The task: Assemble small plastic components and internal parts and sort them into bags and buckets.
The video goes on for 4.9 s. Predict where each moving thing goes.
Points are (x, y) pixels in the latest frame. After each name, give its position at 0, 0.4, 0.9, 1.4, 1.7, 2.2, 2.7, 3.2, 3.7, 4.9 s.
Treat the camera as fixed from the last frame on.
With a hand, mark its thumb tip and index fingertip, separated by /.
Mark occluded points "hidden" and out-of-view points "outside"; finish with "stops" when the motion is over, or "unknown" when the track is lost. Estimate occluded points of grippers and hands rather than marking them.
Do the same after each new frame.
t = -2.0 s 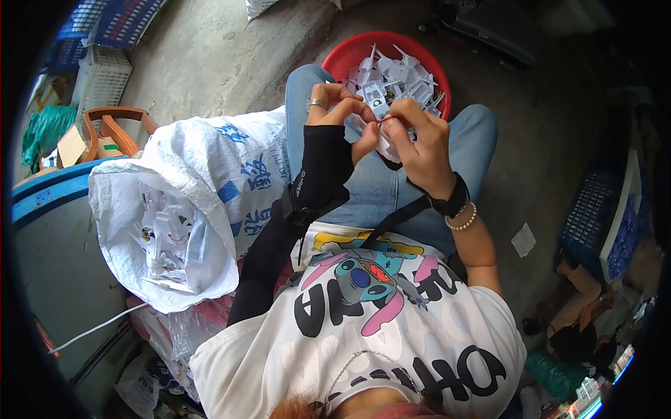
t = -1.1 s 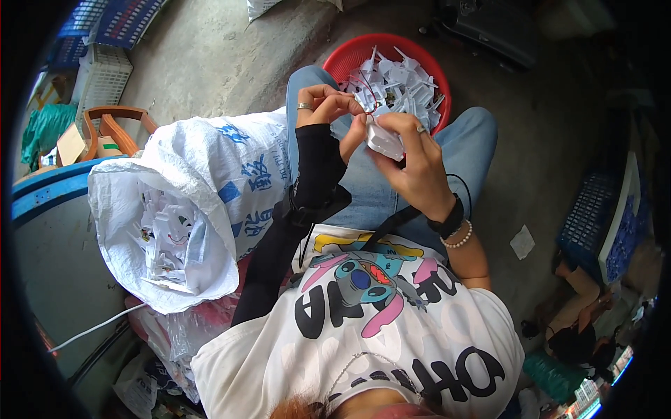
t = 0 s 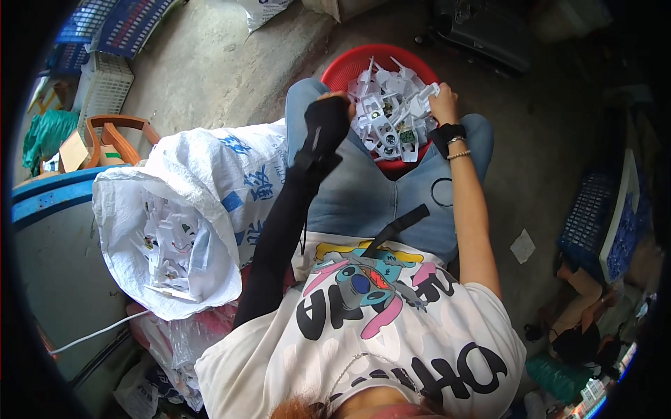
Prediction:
white plastic casing with red wire: (423, 101) (409, 95) hidden hidden hidden hidden hidden hidden hidden hidden
white plastic casing with red wire: hidden hidden hidden hidden (168, 219) (150, 233) (158, 230) (118, 258) (104, 280) (395, 168)
white plastic frame with green circuit board: hidden hidden hidden hidden hidden hidden hidden (165, 254) (222, 223) (425, 192)
left hand: (352, 107)/(346, 105) (343, 97)/(343, 88) (146, 262)/(142, 255) (201, 228)/(178, 211) (169, 227)/(162, 222) (141, 235)/(141, 229) (166, 231)/(169, 230) (129, 248)/(114, 234) (120, 285)/(61, 276) (402, 182)/(407, 174)
right hand: (432, 92)/(435, 91) (429, 99)/(429, 105) (393, 78)/(387, 72) (389, 104)/(382, 96) (385, 116)/(377, 107) (386, 121)/(376, 112) (383, 127)/(375, 118) (364, 136)/(351, 123) (280, 268)/(252, 197) (424, 184)/(426, 175)

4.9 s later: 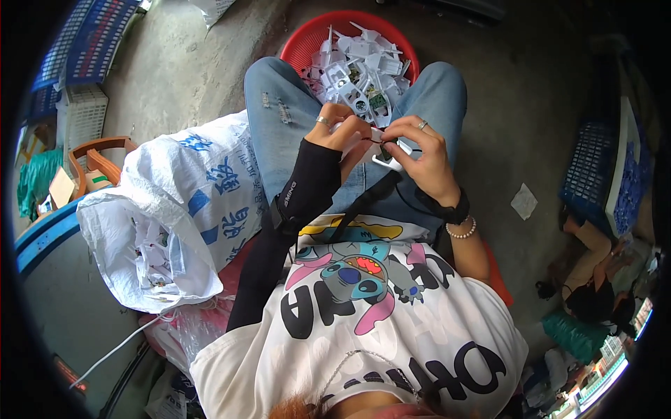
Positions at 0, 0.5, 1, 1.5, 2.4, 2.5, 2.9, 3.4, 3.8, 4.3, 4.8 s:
white plastic casing with red wire: (351, 134) (339, 134) (326, 129) (319, 116) (326, 111) (328, 109) (315, 116) (317, 119) (316, 99) (306, 95) (301, 99)
white plastic frame with green circuit board: (392, 155) (382, 149) (423, 84) (389, 72) hidden hidden hidden hidden hidden hidden hidden
left hand: (363, 149)/(365, 139) (350, 144)/(352, 135) (339, 134)/(336, 127) (306, 112)/(303, 99) (324, 124)/(319, 111) (324, 127)/(321, 115) (319, 131)/(314, 123) (324, 130)/(319, 121) (324, 118)/(317, 110) (316, 111)/(307, 106) (312, 113)/(304, 108)
right hand: (389, 147)/(389, 137) (387, 138)/(391, 132) (414, 81)/(418, 80) (388, 60)/(390, 60) (340, 124)/(341, 117) (337, 126)/(339, 119) (330, 129)/(334, 120) (337, 123)/(338, 116) (336, 115)/(339, 107) (327, 108)/(331, 105) (326, 112)/(329, 106)

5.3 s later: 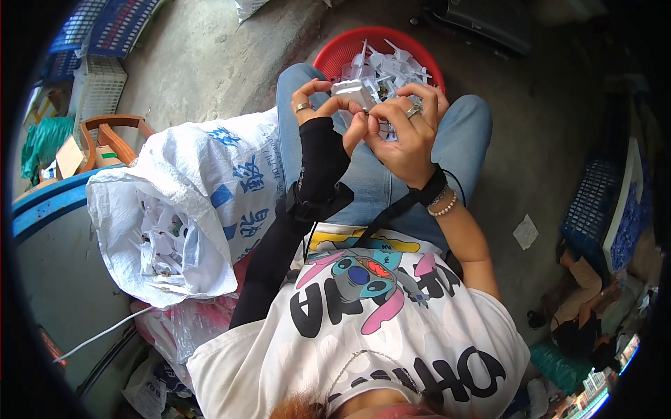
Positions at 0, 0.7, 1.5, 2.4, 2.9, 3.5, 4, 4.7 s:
white plastic casing with red wire: (351, 98) (358, 103) (363, 105) (360, 100) (360, 105) (360, 101) (364, 106) (364, 121)
left hand: (362, 118)/(352, 112) (362, 119)/(355, 113) (365, 123)/(359, 118) (361, 124)/(355, 112) (354, 116)/(349, 109) (355, 120)/(348, 112) (358, 114)/(355, 109) (352, 118)/(335, 90)
right hand: (373, 118)/(379, 115) (378, 118)/(381, 113) (376, 124)/(381, 118) (380, 129)/(381, 120) (377, 127)/(375, 118) (372, 134)/(367, 121) (371, 136)/(367, 122) (386, 113)/(384, 105)

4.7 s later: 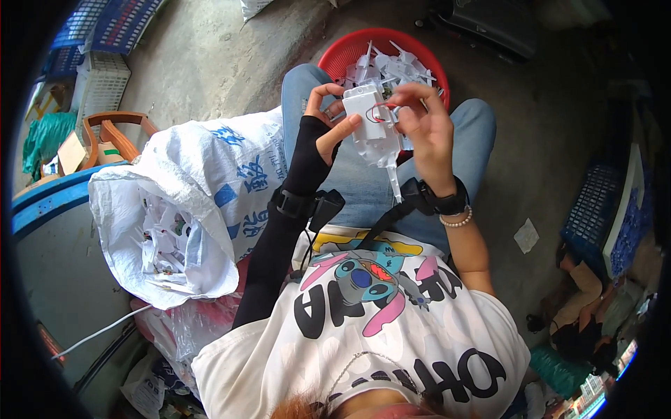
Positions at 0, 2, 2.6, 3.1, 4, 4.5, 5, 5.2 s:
white plastic casing with red and black wires: hidden hidden (136, 232) (89, 267) (281, 108) (327, 97) (345, 112) (346, 108)
white plastic frame with green circuit board: hidden hidden hidden (135, 226) (361, 139) (385, 136) (376, 123) (375, 120)
left hand: (359, 120)/(342, 92) (168, 245)/(154, 234) (142, 242)/(135, 234) (95, 285)/(84, 273) (274, 128)/(238, 91) (355, 119)/(354, 107) (355, 121)/(353, 115) (355, 120)/(353, 114)
right hand: (393, 116)/(392, 108) (420, 80)/(420, 71) (399, 89)/(393, 78) (374, 97)/(363, 82) (364, 154)/(356, 146) (390, 123)/(384, 118) (376, 105)/(371, 103) (372, 103)/(366, 101)

